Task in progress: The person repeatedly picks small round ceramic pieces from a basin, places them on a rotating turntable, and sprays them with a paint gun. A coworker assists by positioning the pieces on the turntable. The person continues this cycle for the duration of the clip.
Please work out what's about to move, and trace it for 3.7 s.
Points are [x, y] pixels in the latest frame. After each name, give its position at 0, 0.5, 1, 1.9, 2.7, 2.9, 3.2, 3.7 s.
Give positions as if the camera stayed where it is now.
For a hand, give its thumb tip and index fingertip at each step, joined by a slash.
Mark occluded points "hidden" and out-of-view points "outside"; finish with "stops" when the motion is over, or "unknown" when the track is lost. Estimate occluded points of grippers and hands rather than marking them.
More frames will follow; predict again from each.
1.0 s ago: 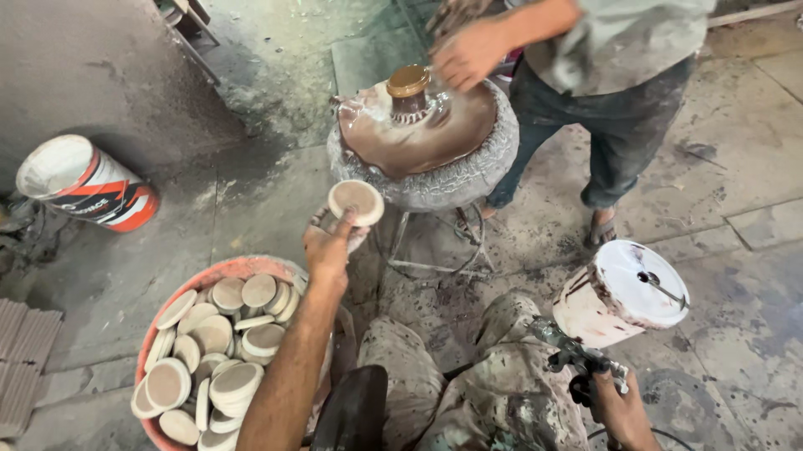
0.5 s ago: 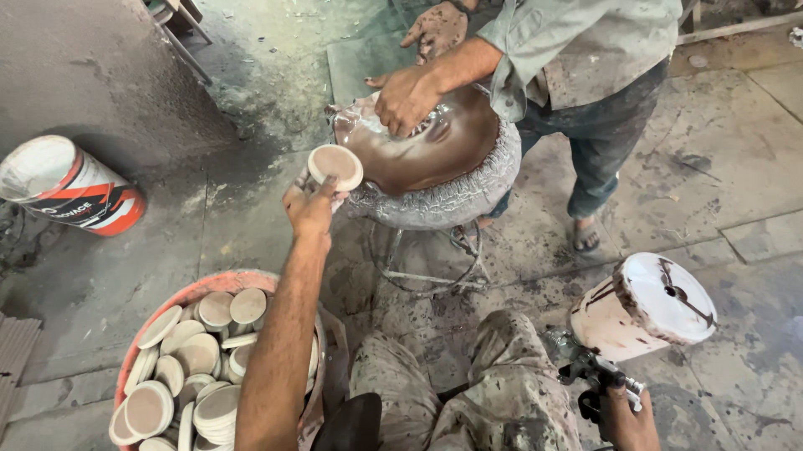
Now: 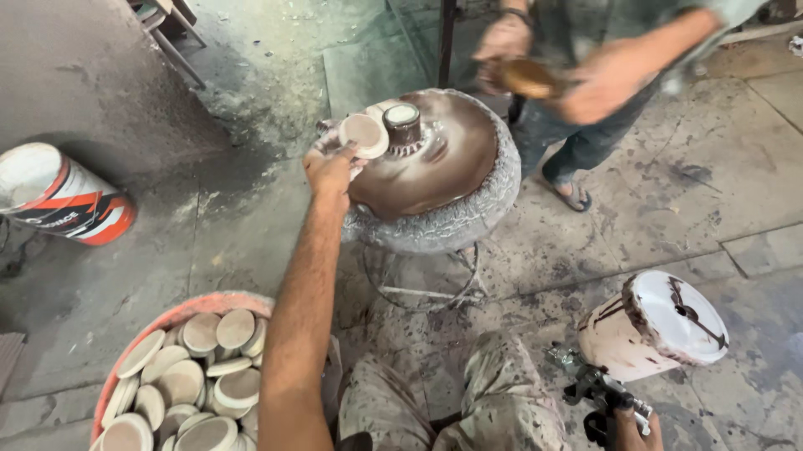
small round ceramic disc: [363, 135] [429, 148] stops
paint spray gun with white cup: [612, 373] [644, 346] [681, 209] [671, 278] [715, 284] [698, 263] [683, 219] [657, 150]
round paint-covered turntable: [427, 169] [427, 169] [416, 168] [410, 181] [425, 176] [425, 173] stops
left hand: [357, 141]/[346, 129] [380, 114]/[368, 109] [339, 210]/[326, 212] [416, 262]/[412, 247] [434, 301]/[426, 257] [404, 279]/[390, 236] [428, 292]/[428, 249] [457, 302]/[450, 249]
right hand: [624, 395]/[621, 396] [655, 373]/[653, 367] [697, 238]/[652, 261] [694, 307]/[667, 318] [730, 316]/[676, 315] [713, 294]/[670, 304] [697, 247]/[657, 270] [682, 182]/[639, 197]

